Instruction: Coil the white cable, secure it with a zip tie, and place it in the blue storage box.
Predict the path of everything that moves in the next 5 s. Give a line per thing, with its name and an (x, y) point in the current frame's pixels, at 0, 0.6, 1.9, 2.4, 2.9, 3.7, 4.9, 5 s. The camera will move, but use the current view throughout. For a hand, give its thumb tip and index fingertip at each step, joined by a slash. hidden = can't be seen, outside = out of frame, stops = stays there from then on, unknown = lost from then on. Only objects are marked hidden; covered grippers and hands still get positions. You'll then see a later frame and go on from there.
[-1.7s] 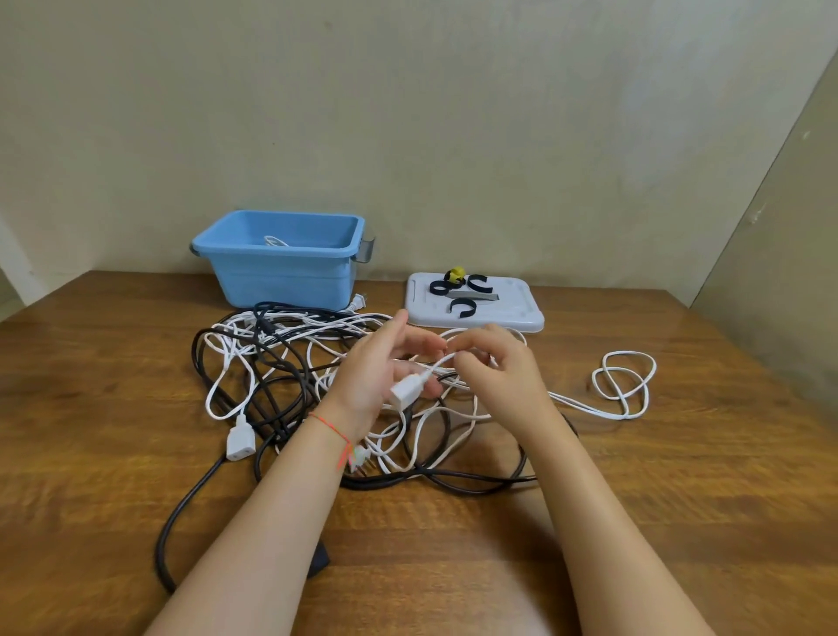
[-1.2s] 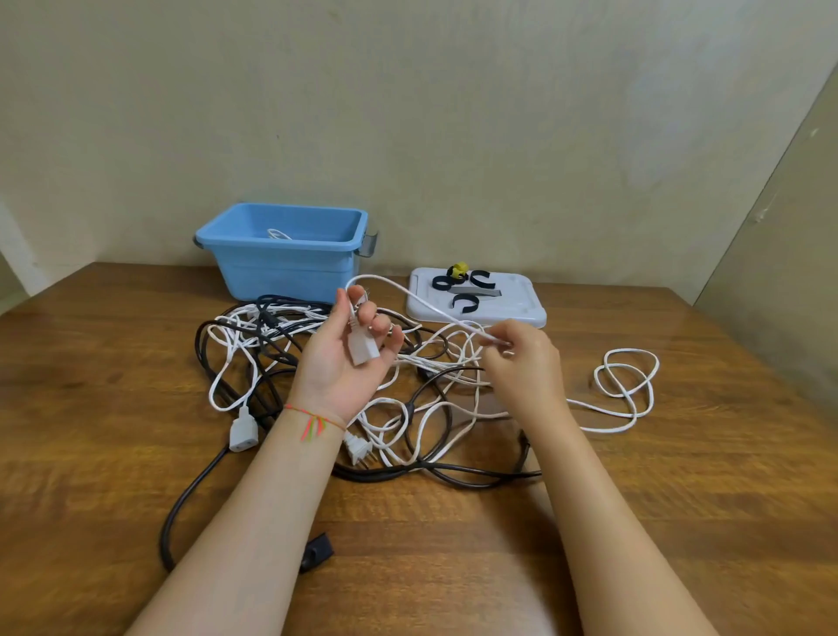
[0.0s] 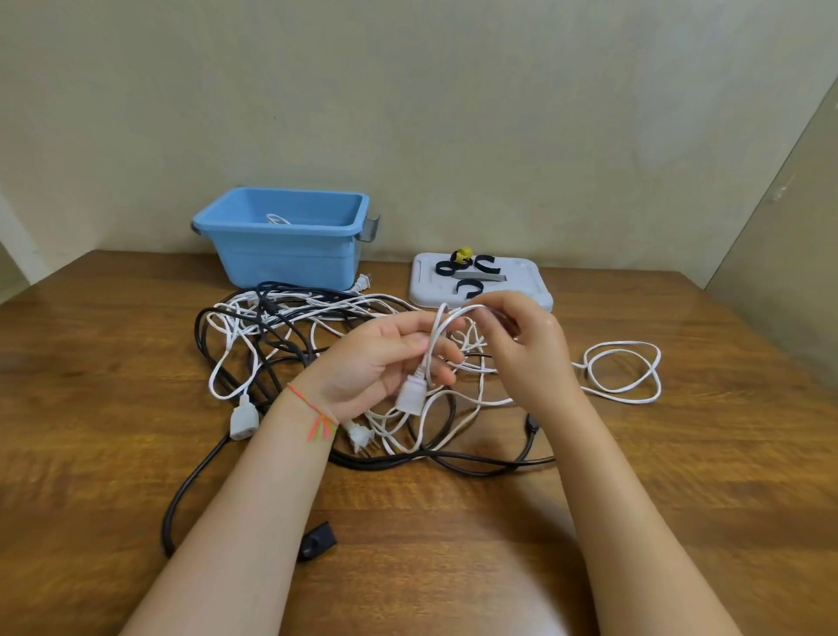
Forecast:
white extension cable: (441, 324) (408, 319) (396, 326) (423, 289) (439, 339) (412, 344) (419, 367) (423, 368)
left hand: (436, 341)/(464, 333) (345, 298)/(348, 306) (328, 304)/(336, 311) (424, 308)/(437, 327) (424, 316)/(428, 342) (398, 298)/(407, 296) (441, 324)/(445, 333) (448, 329)/(451, 339)
right hand: (473, 311)/(466, 309) (493, 319)/(494, 325) (492, 332)/(496, 331) (424, 364)/(419, 375) (469, 334)/(462, 331) (451, 364)/(446, 364) (481, 315)/(476, 328) (477, 314)/(476, 321)

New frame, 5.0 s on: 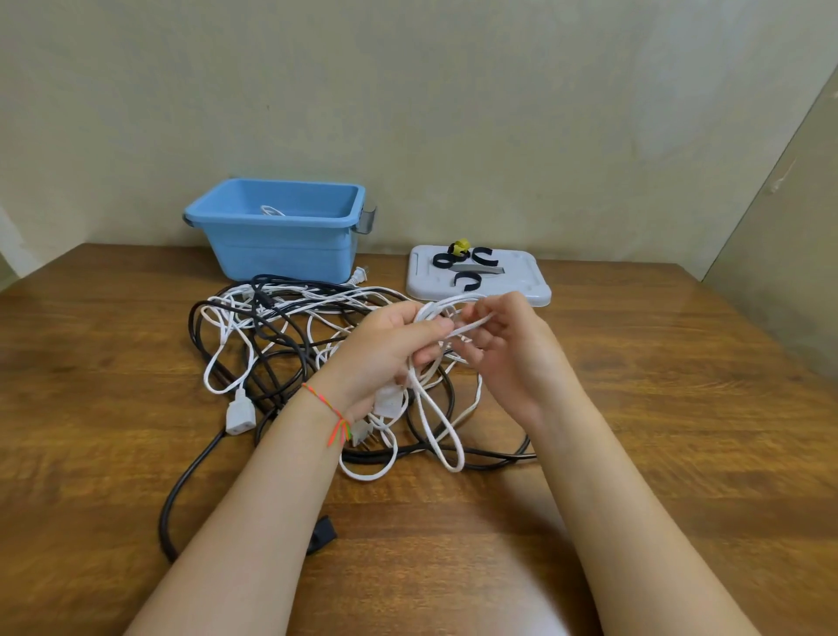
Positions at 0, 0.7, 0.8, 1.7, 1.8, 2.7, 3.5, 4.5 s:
white extension cable: (422, 361) (447, 343) (441, 347) (437, 345) (436, 344) (433, 344) (425, 347) (440, 361)
left hand: (447, 321)/(450, 330) (443, 316)/(439, 331) (437, 319)/(437, 332) (413, 324)/(404, 337) (410, 323)/(404, 335) (417, 312)/(390, 337) (425, 368)/(400, 367) (419, 367)/(401, 372)
right hand: (477, 305)/(476, 312) (524, 276)/(533, 298) (492, 297)/(505, 326) (536, 311)/(533, 286) (499, 322)/(473, 308) (564, 312)/(562, 293) (426, 420)/(435, 417) (494, 355)/(479, 358)

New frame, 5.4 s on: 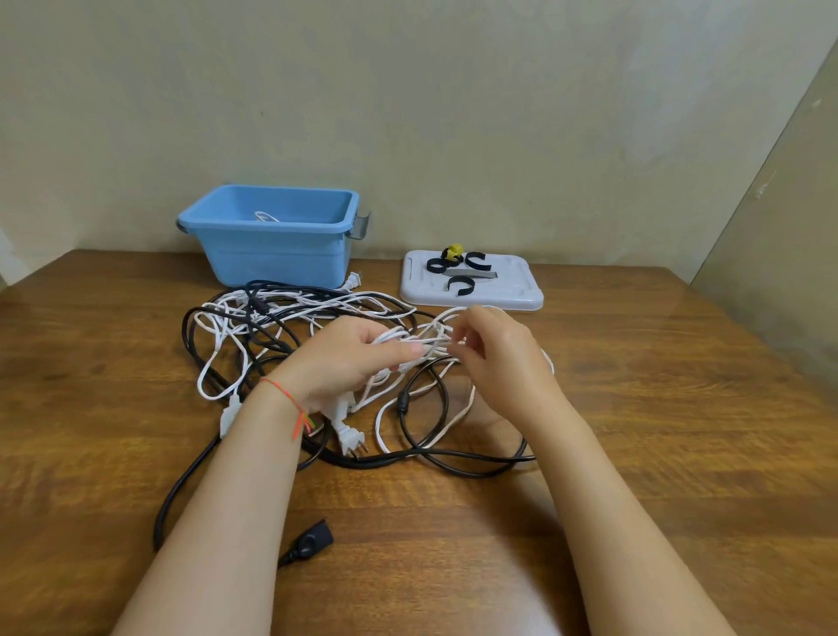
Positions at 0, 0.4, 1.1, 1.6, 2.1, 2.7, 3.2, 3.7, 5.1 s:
white extension cable: (429, 349) (393, 347) (416, 341) (412, 326) (410, 336) (421, 330) (416, 332) (427, 329) (443, 353)
left hand: (423, 344)/(391, 373) (302, 265)/(298, 294) (416, 364)/(410, 364) (365, 321)/(358, 349) (387, 328)/(360, 357) (384, 322)/(359, 355) (384, 327)/(359, 354) (383, 320)/(351, 348) (437, 342)/(453, 345)
right hand: (451, 343)/(454, 338) (431, 364)/(421, 369) (423, 350)/(419, 356) (532, 323)/(515, 319) (425, 331)/(447, 334) (505, 324)/(495, 329) (447, 326)/(458, 324) (562, 292)/(557, 294) (460, 351)/(468, 368)

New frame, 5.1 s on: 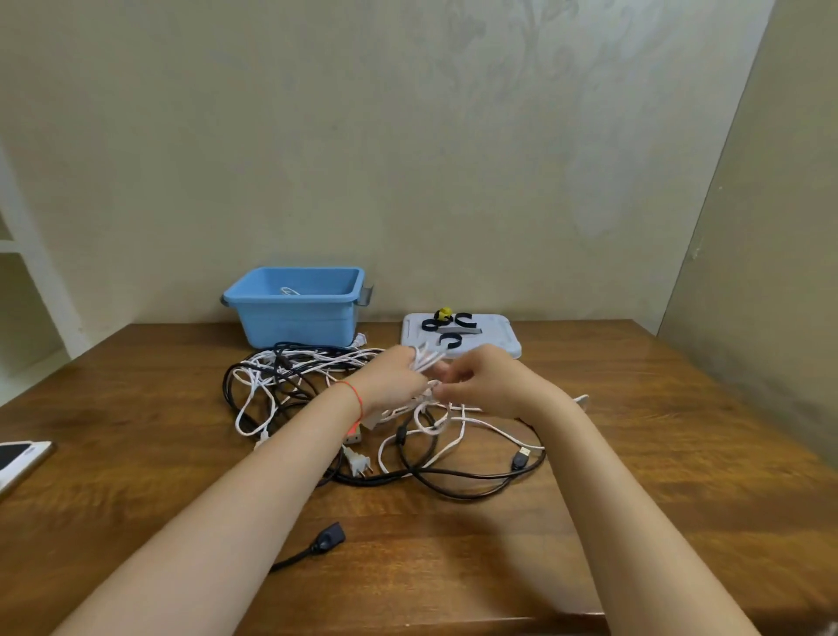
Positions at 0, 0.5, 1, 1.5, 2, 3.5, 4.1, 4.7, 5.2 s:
white extension cable: (427, 387) (419, 386) (422, 394) (402, 392) (413, 408) (408, 410) (394, 394) (399, 407) (400, 397)
left hand: (423, 380)/(434, 381) (420, 362)/(402, 367) (425, 358)/(409, 373) (376, 348)/(362, 367) (396, 359)/(401, 366) (381, 374)/(384, 374) (356, 366)/(359, 370) (389, 371)/(378, 381) (377, 370)/(372, 382)
right hand: (439, 384)/(445, 397) (539, 323)/(526, 333) (428, 373)/(447, 374) (543, 296)/(540, 312) (431, 357)/(426, 338) (400, 382)/(417, 401) (565, 280)/(559, 284) (412, 385)/(399, 369) (476, 259)/(464, 273)

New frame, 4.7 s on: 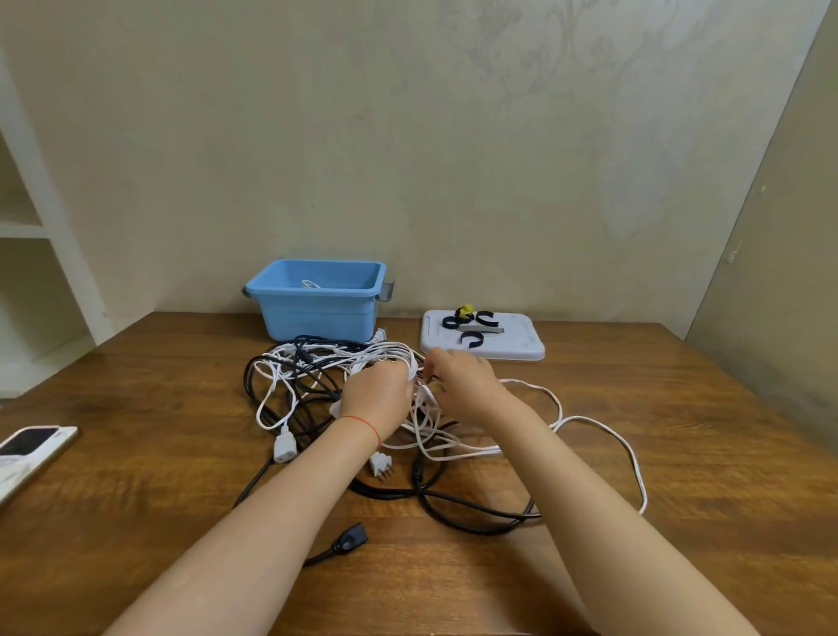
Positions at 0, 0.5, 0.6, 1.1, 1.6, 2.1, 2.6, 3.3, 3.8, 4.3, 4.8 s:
white extension cable: (422, 407) (424, 397) (422, 396) (428, 410) (429, 396) (423, 402) (411, 394) (451, 394) (467, 419) (467, 423) (416, 349)
left hand: (412, 369)/(400, 379) (400, 368)/(394, 379) (401, 361)/(393, 377) (413, 371)/(402, 383) (412, 365)/(399, 380) (396, 371)/(387, 381) (399, 329)/(402, 347) (388, 370)/(377, 380) (460, 383)/(450, 402) (451, 408)/(438, 406) (367, 322)/(366, 341)
right hand: (435, 384)/(423, 367) (510, 257)/(496, 271) (528, 273)/(512, 278) (434, 383)/(430, 388) (512, 318)/(505, 299) (439, 351)/(439, 362) (471, 336)/(472, 356) (535, 314)/(521, 323) (514, 367)/(504, 385) (491, 416)/(492, 413) (527, 307)/(523, 320)

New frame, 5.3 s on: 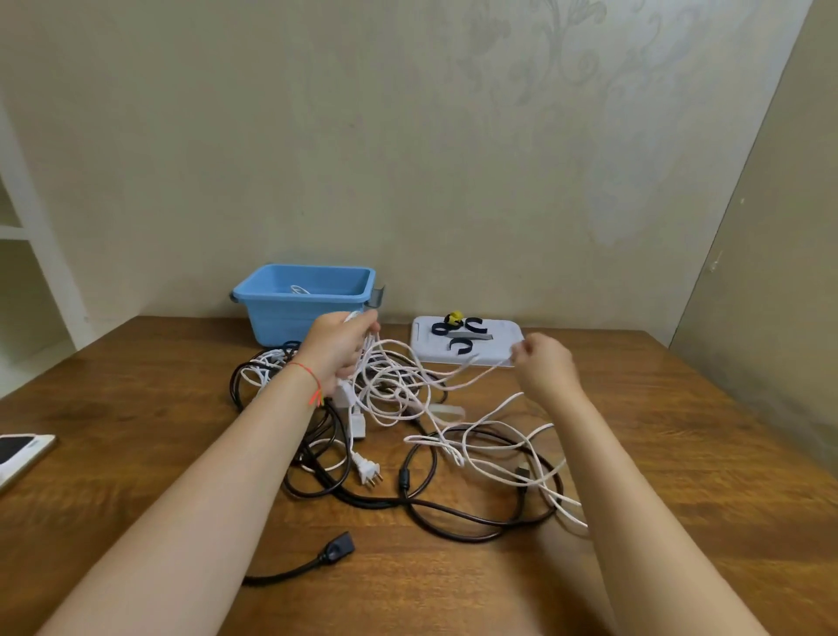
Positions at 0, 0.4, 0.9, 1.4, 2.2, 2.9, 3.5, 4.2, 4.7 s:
white extension cable: (399, 380) (420, 402) (406, 394) (420, 412) (405, 392) (441, 395) (448, 400) (422, 389) (407, 395)
left hand: (379, 314)/(374, 329) (407, 275)/(387, 309) (303, 278)/(319, 306) (430, 331)/(420, 358) (396, 302)/(408, 326) (426, 317)/(397, 352) (418, 319)/(422, 362) (365, 348)/(365, 369) (384, 334)/(397, 363)
right hand: (516, 348)/(516, 363) (421, 318)/(418, 323) (468, 350)/(473, 362) (430, 340)/(445, 356) (418, 384)/(426, 396) (444, 307)/(440, 350) (441, 315)/(459, 351) (449, 359)/(449, 391) (425, 407)/(426, 414)

